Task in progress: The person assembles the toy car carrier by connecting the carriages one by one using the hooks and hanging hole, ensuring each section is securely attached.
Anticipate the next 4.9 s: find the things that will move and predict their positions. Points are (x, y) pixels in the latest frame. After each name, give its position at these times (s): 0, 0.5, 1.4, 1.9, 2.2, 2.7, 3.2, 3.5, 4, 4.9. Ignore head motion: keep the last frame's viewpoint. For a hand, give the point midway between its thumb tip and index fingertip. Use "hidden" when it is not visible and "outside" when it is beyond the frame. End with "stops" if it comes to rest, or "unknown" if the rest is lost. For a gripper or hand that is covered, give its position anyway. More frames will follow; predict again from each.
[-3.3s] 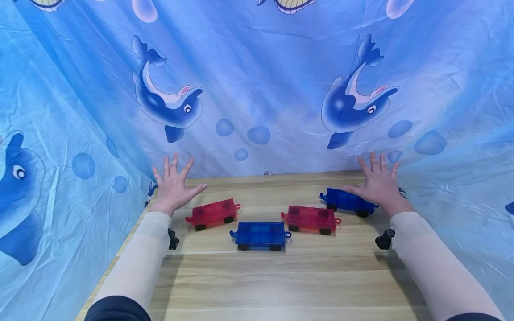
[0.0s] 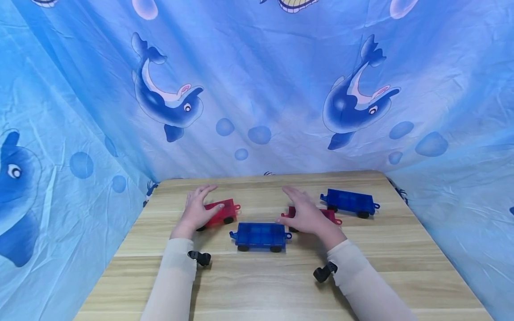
blue toy carriage: (260, 235) (260, 235) (260, 236) (261, 234) (263, 231) (266, 227) stops
left hand: (214, 197) (215, 202) (217, 212) (216, 214) (214, 215) (217, 214) (220, 217) stops
right hand: (275, 204) (264, 220) (256, 239) (257, 237) (259, 233) (261, 229) stops

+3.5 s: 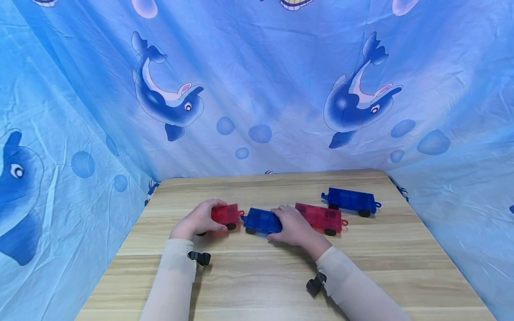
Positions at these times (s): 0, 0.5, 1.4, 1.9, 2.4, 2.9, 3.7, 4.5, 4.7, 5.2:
red toy carriage: (217, 217) (219, 219) (216, 218) (208, 218) (203, 217) stops
blue toy carriage: (269, 222) (269, 222) (266, 222) (259, 219) (255, 215) stops
left hand: (222, 218) (223, 221) (219, 220) (211, 218) (207, 219) (207, 218) (222, 209) (244, 210) (249, 210) (260, 211)
right hand: (264, 225) (265, 225) (262, 225) (257, 222) (256, 217) (260, 215) (290, 210) (301, 217) (300, 217) (297, 215)

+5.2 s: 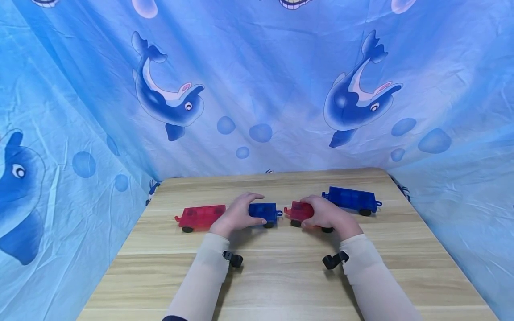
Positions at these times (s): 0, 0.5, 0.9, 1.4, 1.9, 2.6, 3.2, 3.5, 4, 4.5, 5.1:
red toy carriage: (312, 214) (310, 213) (309, 214) (309, 214) (306, 214) (305, 214) (304, 214) (305, 214) (301, 213) stops
left hand: (260, 210) (262, 214) (262, 215) (262, 213) (262, 214) (261, 213) (260, 214) (260, 215) (254, 215) stops
right hand: (297, 214) (295, 214) (294, 214) (294, 213) (291, 213) (289, 214) (289, 215) (290, 215) (287, 213) stops

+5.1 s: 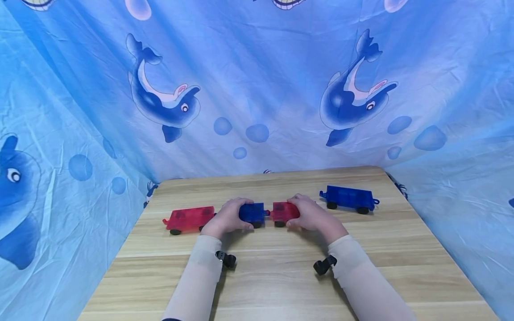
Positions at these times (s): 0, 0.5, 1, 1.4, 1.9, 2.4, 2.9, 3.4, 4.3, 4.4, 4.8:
blue toy carriage: (349, 198) (349, 198) (349, 198) (349, 198) (349, 201) (349, 206) (349, 207) (350, 208) (348, 211) stops
left hand: (249, 216) (250, 215) (261, 212) (273, 213) (285, 212) (293, 211) (304, 212) (305, 213) unknown
right hand: (283, 213) (293, 205) (321, 191) (333, 194) (339, 200) (336, 205) (337, 208) (337, 209) (336, 212) stops

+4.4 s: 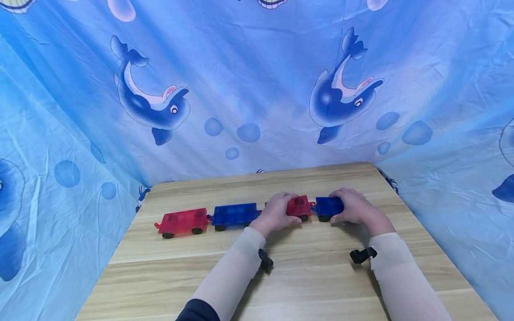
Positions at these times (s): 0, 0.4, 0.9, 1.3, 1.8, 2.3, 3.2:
red toy carriage: (183, 222) (182, 222) (179, 222) (175, 223) (168, 224) stops
blue toy carriage: (235, 215) (234, 215) (231, 216) (228, 215) (220, 215) stops
red toy carriage: (289, 208) (288, 207) (285, 208) (281, 208) (273, 207) stops
blue toy carriage: (339, 208) (337, 208) (336, 208) (332, 207) (322, 205) stops
left hand: (296, 208) (294, 208) (292, 210) (288, 210) (279, 208) stops
right hand: (327, 209) (325, 209) (325, 210) (320, 209) (311, 206) stops

